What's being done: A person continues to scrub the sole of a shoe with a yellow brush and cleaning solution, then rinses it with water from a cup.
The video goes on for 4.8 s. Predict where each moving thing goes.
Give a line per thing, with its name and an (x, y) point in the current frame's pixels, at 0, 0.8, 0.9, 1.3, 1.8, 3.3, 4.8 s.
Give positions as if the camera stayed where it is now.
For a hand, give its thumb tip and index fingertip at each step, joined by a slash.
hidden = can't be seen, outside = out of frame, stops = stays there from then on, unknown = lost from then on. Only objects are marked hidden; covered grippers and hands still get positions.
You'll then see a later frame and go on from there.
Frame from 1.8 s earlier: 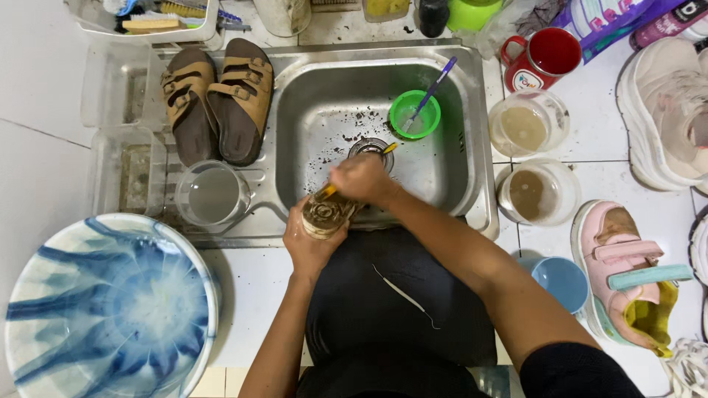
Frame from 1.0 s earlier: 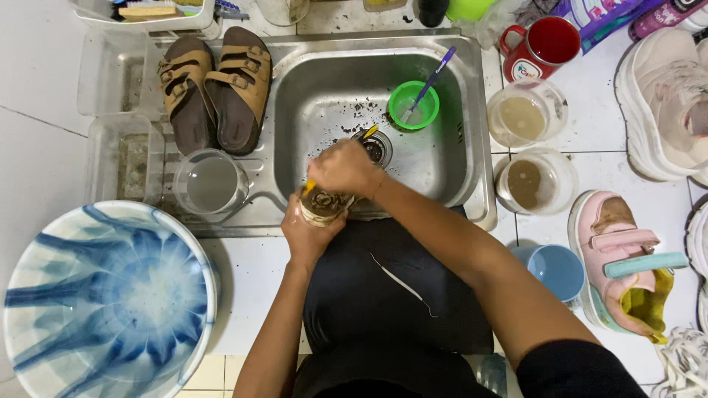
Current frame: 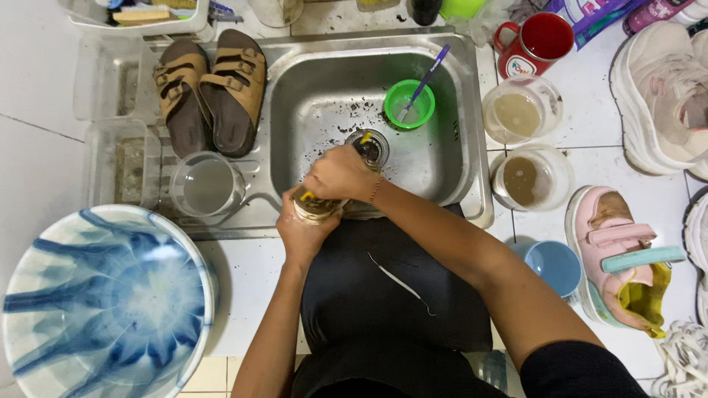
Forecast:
small sneaker with brown sole: (325, 201) (325, 200) (324, 202) (323, 194) (323, 202) (330, 191) (331, 167)
yellow brush: (335, 168) (347, 166) (333, 169) (356, 171) (345, 177) (378, 168) (369, 130)
left hand: (341, 216)/(303, 192) (342, 215)/(304, 189) (339, 217)/(303, 190) (342, 217)/(305, 189) (341, 218)/(304, 189) (345, 216)/(308, 186) (344, 197)/(304, 174)
right hand: (308, 174)/(330, 188) (318, 170)/(340, 184) (302, 176)/(329, 184) (326, 181)/(350, 188) (318, 190)/(329, 193) (353, 183)/(363, 184) (361, 123)/(377, 135)

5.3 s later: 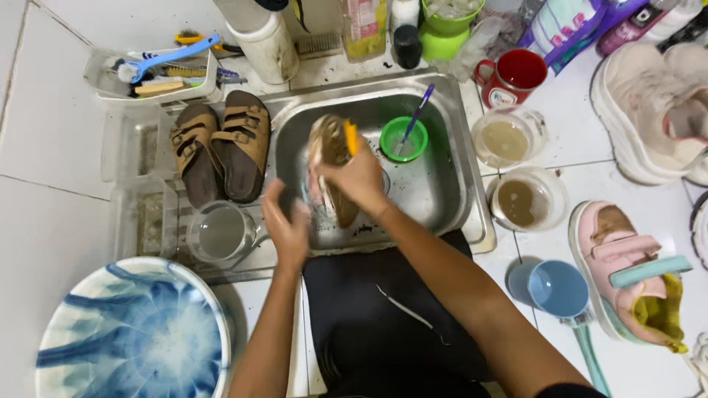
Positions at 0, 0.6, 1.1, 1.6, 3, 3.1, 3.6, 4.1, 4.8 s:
small sneaker with brown sole: (331, 171) (313, 212) (311, 211) (310, 212) (312, 212) (311, 210) (311, 209) (310, 209) (316, 209)
yellow brush: (352, 140) (327, 192) (322, 198) (321, 197) (318, 192) (321, 203) (323, 200) (325, 202) (325, 184)
left hand: (300, 202)/(276, 184) (281, 162)/(313, 172) (275, 161)/(310, 172) (272, 162)/(306, 171) (275, 160)/(307, 170) (273, 161)/(305, 168) (271, 159)/(303, 167) (280, 154)/(302, 169) (274, 161)/(306, 168)
right hand: (309, 170)/(348, 138) (313, 198)/(321, 194) (314, 206)/(325, 206) (313, 208)/(323, 216) (313, 202)/(322, 205) (317, 211)/(324, 210) (323, 213)/(328, 210) (324, 208)/(327, 198) (321, 186)/(332, 200)

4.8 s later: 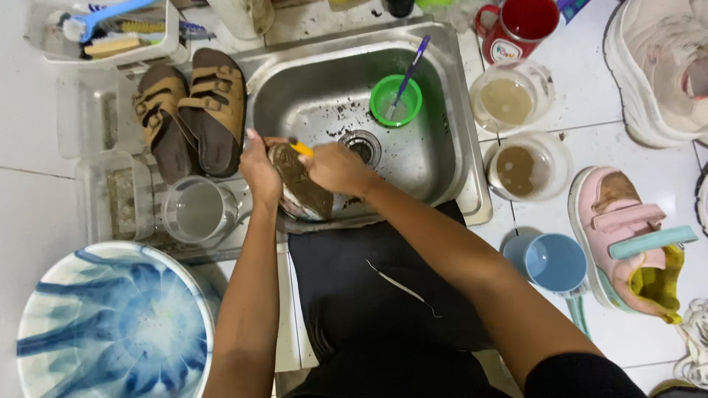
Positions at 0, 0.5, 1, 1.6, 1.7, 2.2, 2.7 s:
yellow brush: (309, 154) (310, 154) (327, 161) (313, 169) (306, 156) (311, 165) (303, 181)
left hand: (248, 130)/(286, 137) (250, 130)/(285, 139) (263, 129)/(285, 140) (255, 134)/(278, 142) (259, 134)/(282, 144) (250, 133)/(278, 142) (239, 132)/(271, 137)
right hand: (304, 156)/(317, 171) (306, 162)/(318, 176) (327, 178)/(328, 173) (314, 179)/(315, 176) (309, 168)/(309, 167) (310, 164)/(319, 186) (300, 192)/(309, 198)

